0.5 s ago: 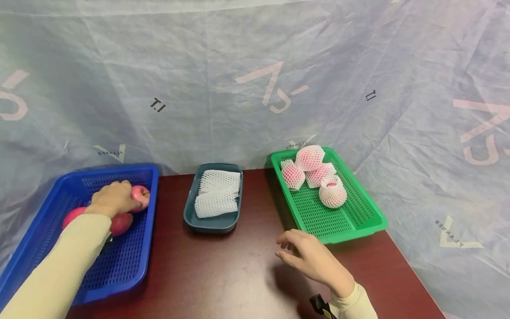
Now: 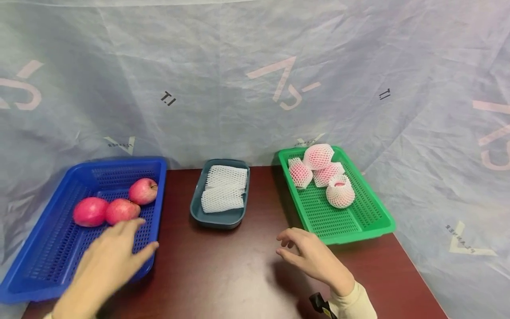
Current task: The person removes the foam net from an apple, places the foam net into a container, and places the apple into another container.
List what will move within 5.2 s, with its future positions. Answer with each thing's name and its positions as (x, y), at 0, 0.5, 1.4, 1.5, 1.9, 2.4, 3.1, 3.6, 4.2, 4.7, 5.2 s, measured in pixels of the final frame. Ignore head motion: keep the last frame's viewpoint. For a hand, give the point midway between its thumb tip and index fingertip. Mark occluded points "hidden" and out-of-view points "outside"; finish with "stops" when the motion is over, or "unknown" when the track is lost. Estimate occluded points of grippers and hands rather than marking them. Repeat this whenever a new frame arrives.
red apple with green stem end: (340, 193) (340, 193) (340, 193) (340, 193) (338, 193) (337, 194) (330, 193) (317, 204) (272, 230) (230, 240) (210, 253)
white foam net: (340, 191) (340, 191) (340, 191) (340, 191) (338, 191) (336, 192) (330, 190) (321, 200) (277, 225) (235, 234) (220, 246)
left hand: (150, 232) (168, 264) stops
right hand: (278, 248) (276, 249) (346, 190) (348, 188) (339, 188) (337, 190) (334, 184) (324, 195) (278, 217) (236, 225) (217, 239)

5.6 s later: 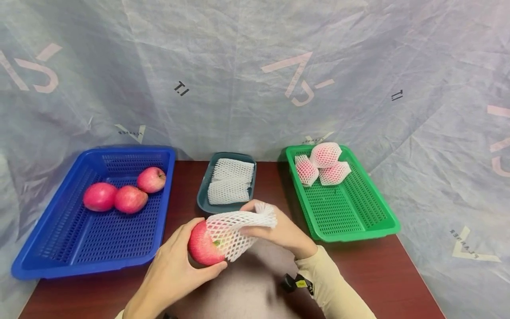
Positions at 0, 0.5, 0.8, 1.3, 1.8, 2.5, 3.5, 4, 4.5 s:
red apple with green stem end: (208, 243) (194, 247) (187, 250) (182, 251) (179, 250) (185, 248) (175, 242) (130, 193) (120, 170)
white foam net: (237, 229) (254, 206) (253, 172) (225, 165) (220, 176) (235, 173) stops
left hand: (214, 241) (200, 245) (195, 248) (190, 249) (187, 250) (193, 247) (180, 240) (136, 197) (120, 173)
right hand: (241, 224) (258, 200) (257, 169) (235, 152) (225, 174) (257, 190) (274, 232) (271, 239) (275, 247)

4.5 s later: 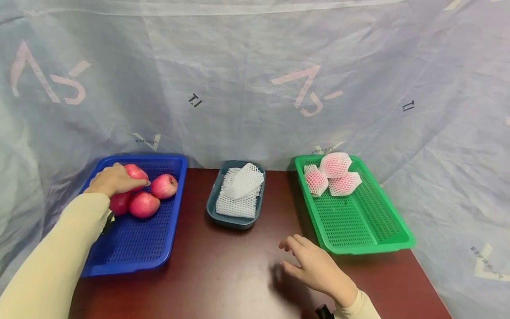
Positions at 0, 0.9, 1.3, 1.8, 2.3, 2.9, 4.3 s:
left hand: (135, 179) (139, 189) (173, 238) (182, 250) (183, 253) (183, 257) (185, 264)
right hand: (283, 256) (279, 255) (276, 256) (278, 251) (308, 213) (326, 176) (319, 171)

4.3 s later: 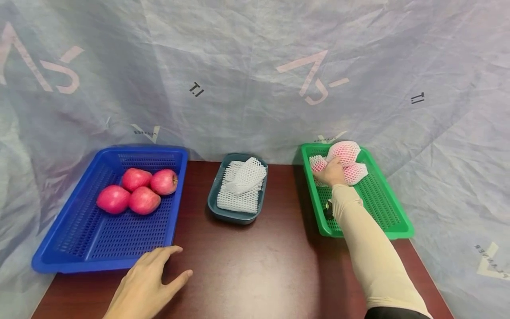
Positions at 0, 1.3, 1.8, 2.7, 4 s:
red apple: (343, 154) (323, 201) (304, 223) (258, 244) (227, 265)
white foam net: (344, 152) (321, 200) (302, 223) (254, 245) (228, 266)
left hand: (186, 262) (193, 259) (195, 257) (231, 241) (229, 265)
right hand: (323, 167) (334, 200) (313, 222) (264, 240) (247, 257)

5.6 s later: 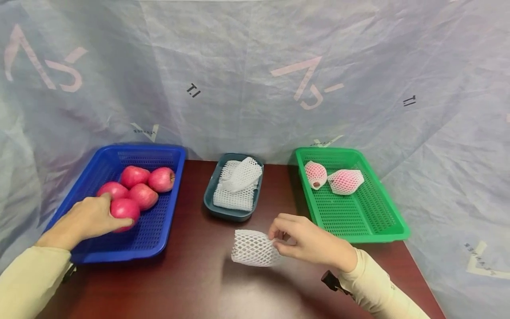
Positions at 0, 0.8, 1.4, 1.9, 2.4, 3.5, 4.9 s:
red apple: (124, 214) (119, 220) (105, 228) stops
white foam net: (255, 248) (252, 250) (252, 250) (239, 174) (234, 178) (242, 166) (242, 166)
left hand: (123, 214) (115, 219) (137, 231) (143, 240) (139, 242) (150, 240) (157, 244)
right hand: (274, 242) (271, 245) (271, 243) (256, 170) (242, 179) (283, 232) (344, 179)

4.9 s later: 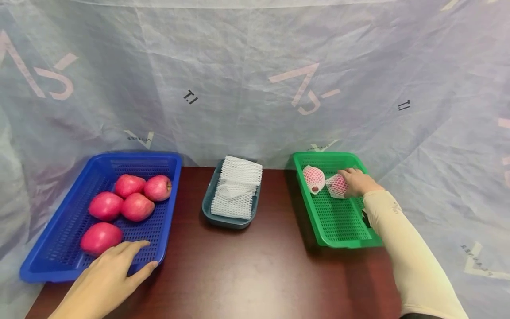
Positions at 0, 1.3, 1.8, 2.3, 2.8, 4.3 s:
streaked red apple: (340, 185) (307, 215) (288, 239) (273, 243) (255, 248) (209, 250)
white foam net: (338, 185) (304, 214) (284, 238) (269, 243) (252, 249) (241, 241)
left hand: (155, 255) (167, 256) (175, 259) (205, 249) (238, 251) (207, 256)
right hand: (342, 183) (310, 214) (288, 237) (274, 240) (255, 245) (263, 233)

